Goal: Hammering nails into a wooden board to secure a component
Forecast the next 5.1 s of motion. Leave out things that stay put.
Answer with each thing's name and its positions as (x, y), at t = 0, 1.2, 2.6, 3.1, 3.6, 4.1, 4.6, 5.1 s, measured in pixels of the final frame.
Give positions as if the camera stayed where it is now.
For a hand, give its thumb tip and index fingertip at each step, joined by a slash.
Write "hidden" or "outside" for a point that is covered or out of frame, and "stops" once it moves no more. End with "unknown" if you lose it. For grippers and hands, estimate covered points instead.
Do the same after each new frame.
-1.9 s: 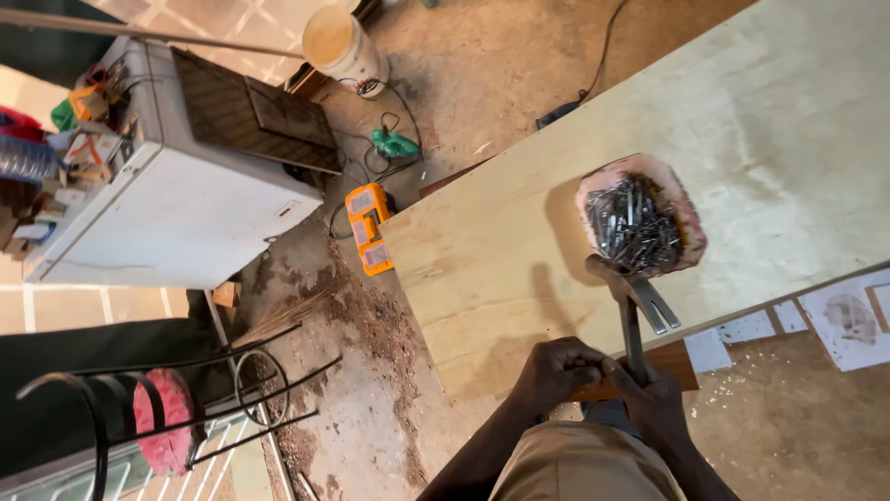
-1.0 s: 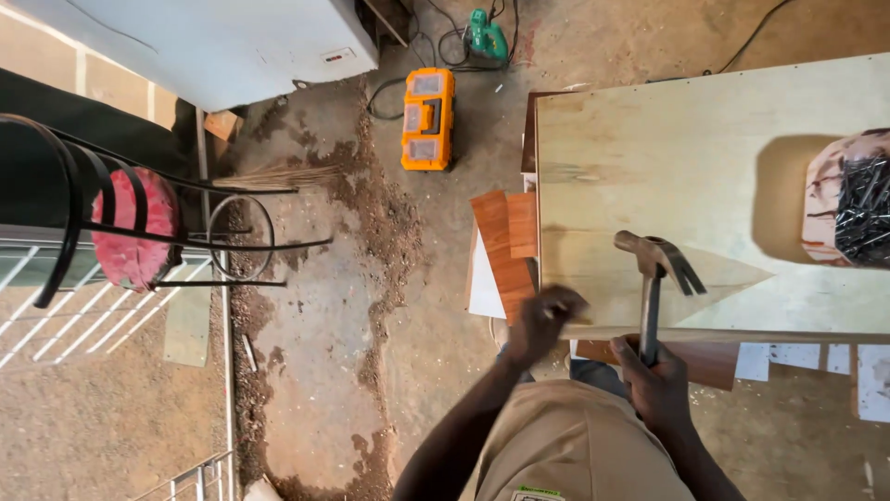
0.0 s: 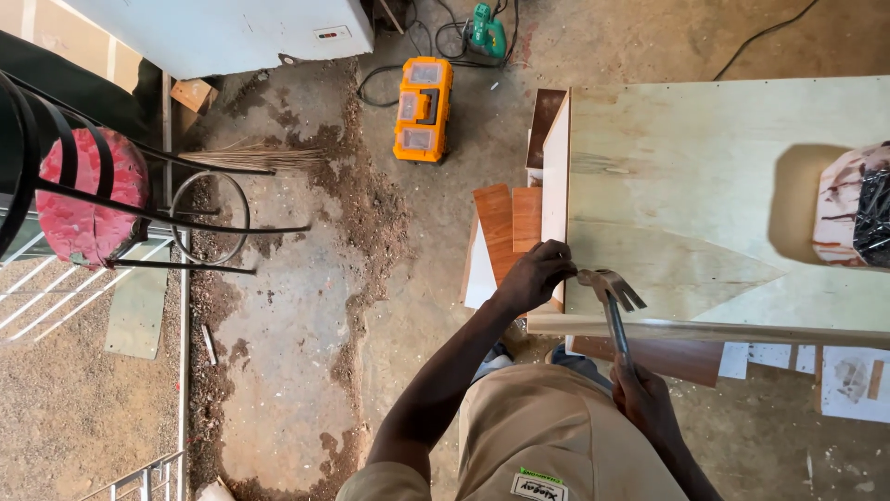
claw hammer: (612, 312) (620, 299) (632, 326) (825, 343) (887, 348) outside outside outside
left hand: (572, 270)/(575, 271) (571, 287)/(567, 262) (590, 294)/(572, 254) outside outside (828, 201)/(831, 219) (870, 181)/outside (831, 188)/(841, 195)
right hand: (617, 355)/(624, 387) (630, 342)/(641, 381) (651, 364)/(659, 401) (819, 372)/(786, 401) (865, 370)/(845, 397) outside/(887, 375) outside outside

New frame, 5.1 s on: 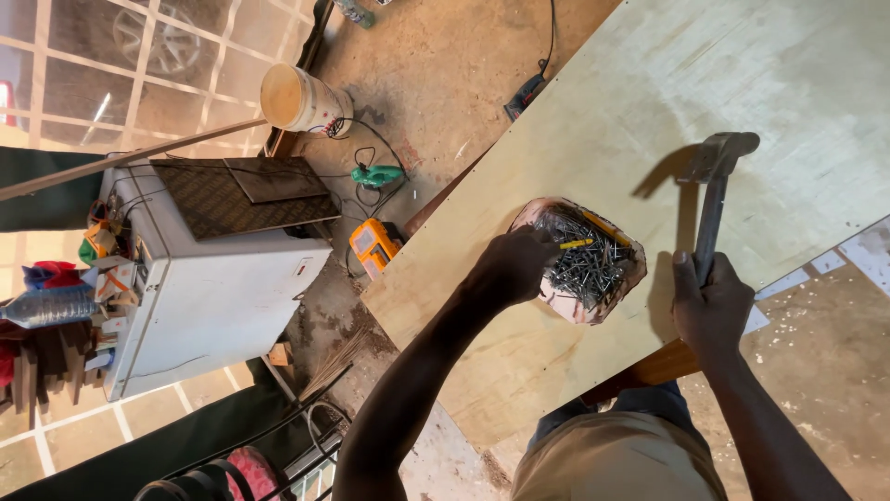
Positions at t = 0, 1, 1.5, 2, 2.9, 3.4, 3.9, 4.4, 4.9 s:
claw hammer: (713, 202) (718, 201) (718, 201) (718, 200) (704, 207) (702, 210) (701, 216) (705, 205) (709, 201)
handful of metal nails: hidden hidden hidden hidden (527, 284) (489, 297) (498, 283) hidden hidden
left hand: (533, 271)/(549, 265) (542, 246)/(548, 233) (572, 230)/(557, 236) (567, 231)/(559, 243) (515, 282)/(525, 284) (487, 282)/(477, 294) (479, 261)/(495, 274) (540, 248)/(546, 251) (566, 237)/(561, 221)

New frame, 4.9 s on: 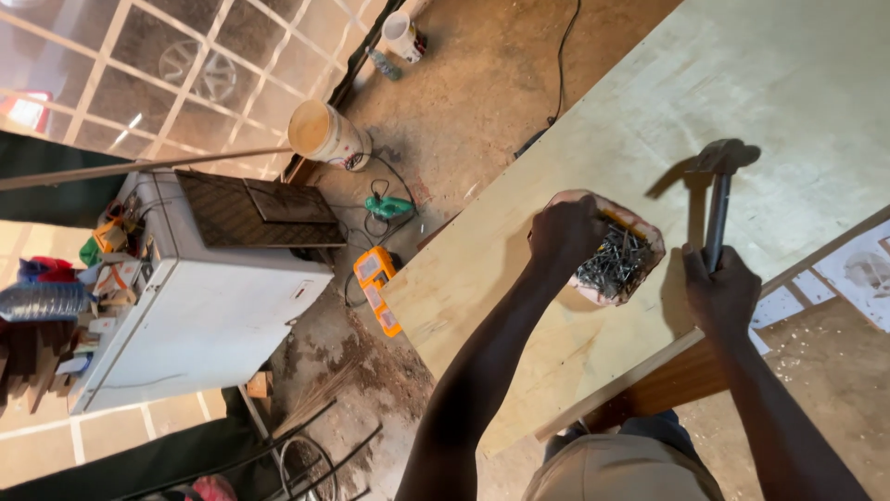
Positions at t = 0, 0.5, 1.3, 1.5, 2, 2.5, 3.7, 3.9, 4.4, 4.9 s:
claw hammer: (720, 200) (727, 376) (506, 473) (490, 455) (465, 432) (451, 431) (445, 429) (436, 453) (434, 476) (426, 438)
handful of metal nails: hidden hidden hidden hidden hidden hidden hidden (428, 472) (431, 491) hidden
left hand: (594, 225)/(588, 216) (442, 379)/(439, 379) (438, 399)/(441, 393) (437, 406)/(442, 399) (439, 405)/(441, 401) (435, 408)/(436, 404) (432, 432)/(436, 422) (412, 459)/(417, 442) (412, 473)/(418, 465) (453, 467)/(457, 461)
right hand: (687, 246)/(700, 271) (658, 368)/(667, 391) outside (511, 491)/outside (479, 460)/(510, 484) (466, 458)/(498, 488) (462, 460)/(491, 480) (442, 494)/(464, 498) outside (450, 480)/(457, 488)

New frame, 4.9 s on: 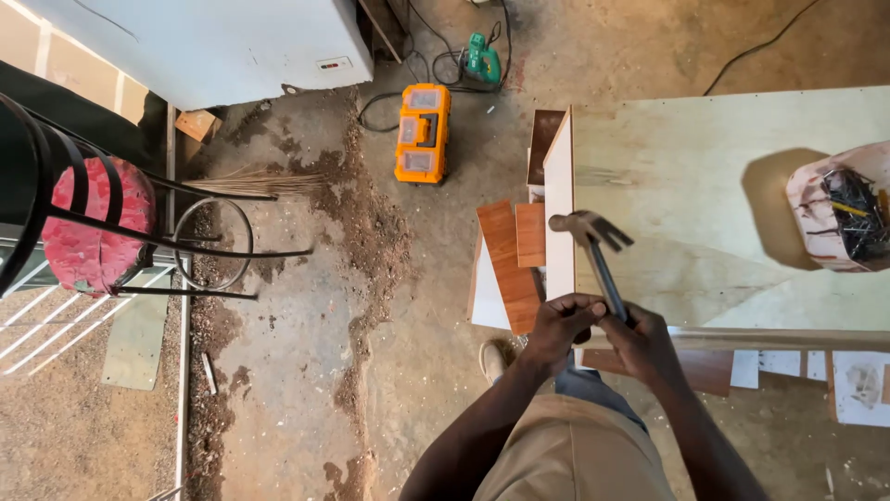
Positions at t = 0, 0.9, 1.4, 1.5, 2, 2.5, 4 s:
claw hammer: (599, 264) (648, 240) (633, 228) (628, 222) (634, 220) (622, 213) (598, 236)
small metal nail: (595, 309) (576, 197) (582, 197) (579, 198) (580, 199) hidden hidden
left hand: (604, 307)/(603, 305) (581, 196)/(578, 193) (581, 198)/(582, 194) (582, 197)/(580, 196) (583, 202)/(583, 198) (577, 211)/(567, 199) (595, 251)/(598, 229)
right hand: (602, 315)/(603, 326) (628, 285)/(635, 301) (628, 263)/(627, 289) (632, 258)/(627, 284) (645, 255)/(637, 292) (631, 248)/(636, 284) (603, 279)/(608, 285)

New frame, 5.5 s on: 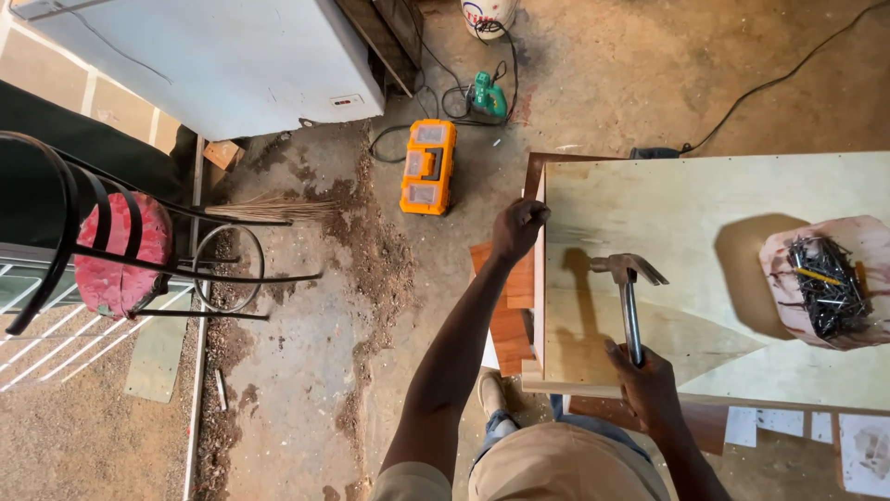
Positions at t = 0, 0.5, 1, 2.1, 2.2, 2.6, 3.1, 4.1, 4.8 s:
claw hammer: (629, 302) (605, 279) (576, 240) (614, 238) (572, 242) (588, 259) (567, 276) (623, 273) (643, 281)
handful of metal nails: hidden hidden hidden (529, 248) (529, 247) (528, 283) (556, 305) hidden hidden
small metal nail: hidden hidden hidden hidden hidden hidden hidden (596, 325) (563, 240)
left hand: (544, 213)/(545, 215) (543, 216)/(550, 215) (545, 222)/(549, 217) (545, 237)/(543, 226) (542, 235)/(541, 224) (510, 268)/(525, 249) (531, 282)/(564, 266) (603, 324)/(607, 317) (571, 238)/(565, 240)
right hand: (605, 345)/(621, 368) (611, 312)/(603, 340) (589, 268)/(591, 300) (601, 264)/(602, 305) (587, 269)/(597, 298) (575, 304)/(591, 314) (570, 318)/(573, 320) (611, 323)/(617, 330) (622, 325)/(634, 346)

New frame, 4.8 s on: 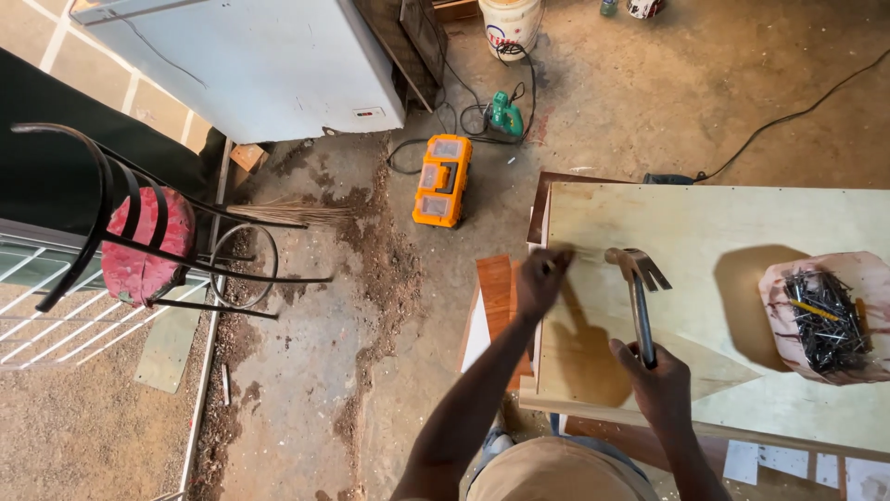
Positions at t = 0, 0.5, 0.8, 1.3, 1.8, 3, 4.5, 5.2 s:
claw hammer: (638, 302) (634, 319) (614, 288) (585, 230) (583, 220) (571, 239) outside outside
small metal nail: (563, 257) (552, 204) (553, 207) (550, 211) hidden hidden hidden hidden
left hand: (571, 256)/(566, 258) (553, 208)/(555, 205) (554, 210)/(556, 207) (554, 212)/(554, 209) (553, 209)/(553, 209) (525, 327)/(525, 331) outside outside
right hand: (615, 344)/(626, 366) (615, 362)/(632, 389) (602, 325)/(627, 355) (594, 258)/(594, 290) (597, 249)/(601, 286) (577, 267)/(586, 302) outside outside

